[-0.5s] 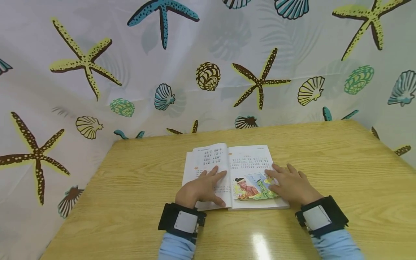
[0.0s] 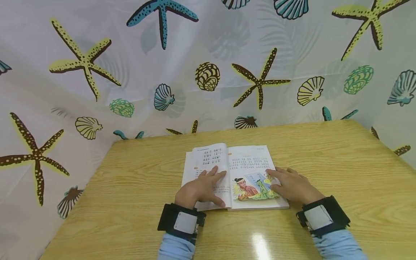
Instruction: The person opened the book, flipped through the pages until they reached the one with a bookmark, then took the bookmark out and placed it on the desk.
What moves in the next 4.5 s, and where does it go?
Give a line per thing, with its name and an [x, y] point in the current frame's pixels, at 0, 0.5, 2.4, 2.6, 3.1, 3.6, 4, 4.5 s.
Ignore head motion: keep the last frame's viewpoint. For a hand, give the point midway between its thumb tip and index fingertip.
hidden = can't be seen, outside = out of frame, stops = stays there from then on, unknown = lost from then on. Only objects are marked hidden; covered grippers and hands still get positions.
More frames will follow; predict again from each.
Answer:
right hand: [268, 176] [272, 176] [229, 197] [229, 197] [228, 198] [232, 190] [249, 186] [266, 180]

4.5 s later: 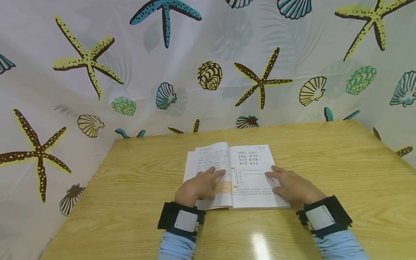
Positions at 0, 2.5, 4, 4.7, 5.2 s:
left hand: [219, 182] [213, 162] [222, 182] stops
right hand: [267, 180] [230, 196] [239, 186] [264, 179] [270, 176]

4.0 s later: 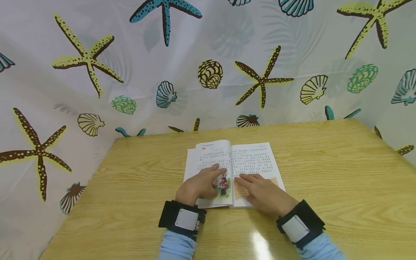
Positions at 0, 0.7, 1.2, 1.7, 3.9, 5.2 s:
left hand: [222, 181] [219, 179] [220, 179] [220, 179] [212, 161] [222, 178]
right hand: [239, 185] [265, 178] [270, 175] [278, 183] [233, 191] [246, 187]

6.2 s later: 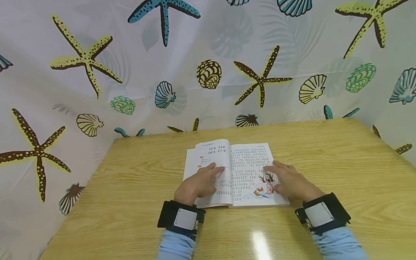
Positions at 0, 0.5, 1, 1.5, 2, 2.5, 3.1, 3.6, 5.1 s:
right hand: [268, 177] [274, 177] [271, 169] [262, 166] [233, 188] [231, 191] [231, 191] [238, 185] [274, 174]

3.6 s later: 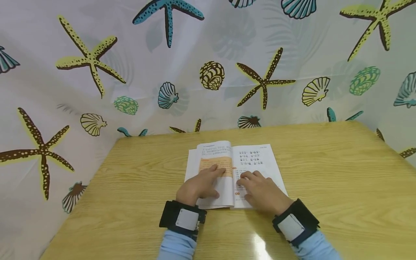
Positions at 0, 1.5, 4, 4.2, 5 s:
right hand: [240, 186] [276, 176] [233, 191] stops

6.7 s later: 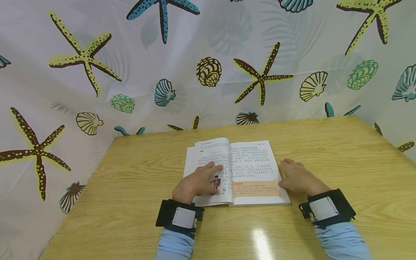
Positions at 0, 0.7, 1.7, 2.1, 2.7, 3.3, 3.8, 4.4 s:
right hand: [277, 171] [271, 166] [230, 187] [231, 188] [231, 189] [235, 184] [256, 180] [269, 176]

